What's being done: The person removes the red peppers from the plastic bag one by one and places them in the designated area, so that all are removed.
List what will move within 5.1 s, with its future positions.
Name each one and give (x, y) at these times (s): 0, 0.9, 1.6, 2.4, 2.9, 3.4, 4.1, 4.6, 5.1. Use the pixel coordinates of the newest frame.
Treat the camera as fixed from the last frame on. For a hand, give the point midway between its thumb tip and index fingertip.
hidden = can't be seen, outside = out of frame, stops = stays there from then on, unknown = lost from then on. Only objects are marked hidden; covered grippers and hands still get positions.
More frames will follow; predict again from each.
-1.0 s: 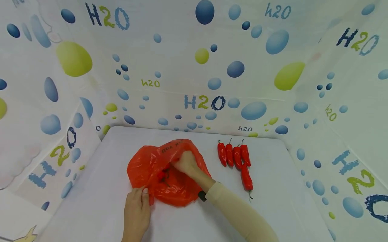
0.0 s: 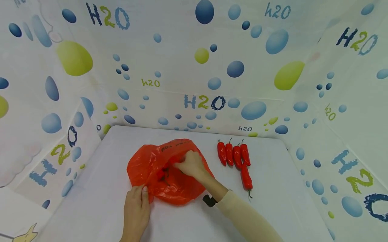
red chili pepper: (173, 163) (182, 166) (192, 168) (207, 167) (219, 168) (232, 171) (238, 174) stops
right hand: (174, 165) (179, 169) (189, 175) (204, 177) (216, 176) (228, 178) (236, 182) stops

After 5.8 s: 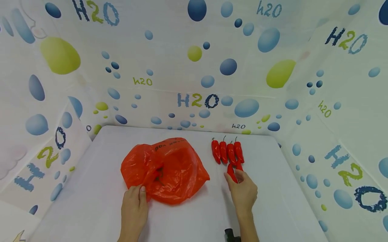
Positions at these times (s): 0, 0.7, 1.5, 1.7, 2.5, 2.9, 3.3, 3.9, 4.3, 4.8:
left hand: (141, 186) (140, 187) (140, 188) (139, 188) (138, 191) (134, 193) (133, 194) (134, 195) (135, 189) (135, 189)
right hand: (225, 172) (200, 160) (170, 163) (166, 162) (155, 161) (148, 162) (147, 162) (150, 161) (157, 159) (161, 163)

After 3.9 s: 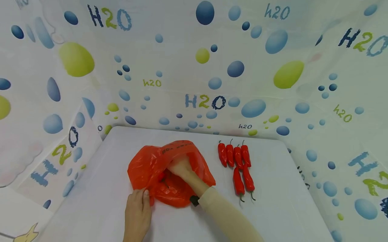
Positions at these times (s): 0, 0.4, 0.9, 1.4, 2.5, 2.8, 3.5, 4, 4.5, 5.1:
red chili pepper: hidden hidden (174, 160) (176, 163) (183, 166) (186, 166) (197, 166) (211, 163) (219, 166) (226, 169)
right hand: (159, 159) (166, 157) (170, 162) (172, 165) (183, 171) (186, 171) (198, 171) (210, 169) (217, 170) (223, 175)

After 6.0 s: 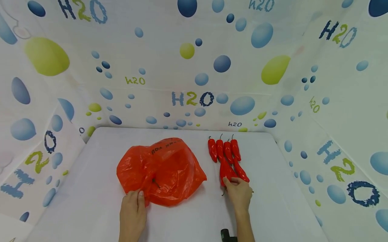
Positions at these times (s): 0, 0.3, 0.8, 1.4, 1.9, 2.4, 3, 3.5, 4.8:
right hand: (223, 178) (222, 180) (222, 180) (225, 177) (220, 166) (207, 160) (181, 164) (161, 174) (147, 180)

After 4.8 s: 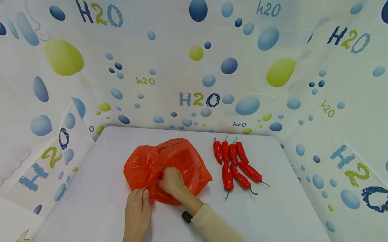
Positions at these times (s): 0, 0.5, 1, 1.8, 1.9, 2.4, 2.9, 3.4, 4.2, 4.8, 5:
plump red chili pepper: hidden (158, 175) (161, 174) (165, 174) (165, 173) (170, 172) (174, 171) (179, 170) (192, 169) (210, 165) (214, 166)
right hand: (153, 177) (151, 176) (155, 174) (162, 175) (162, 175) (168, 175) (173, 175) (179, 176) (192, 179) (208, 175) (211, 176)

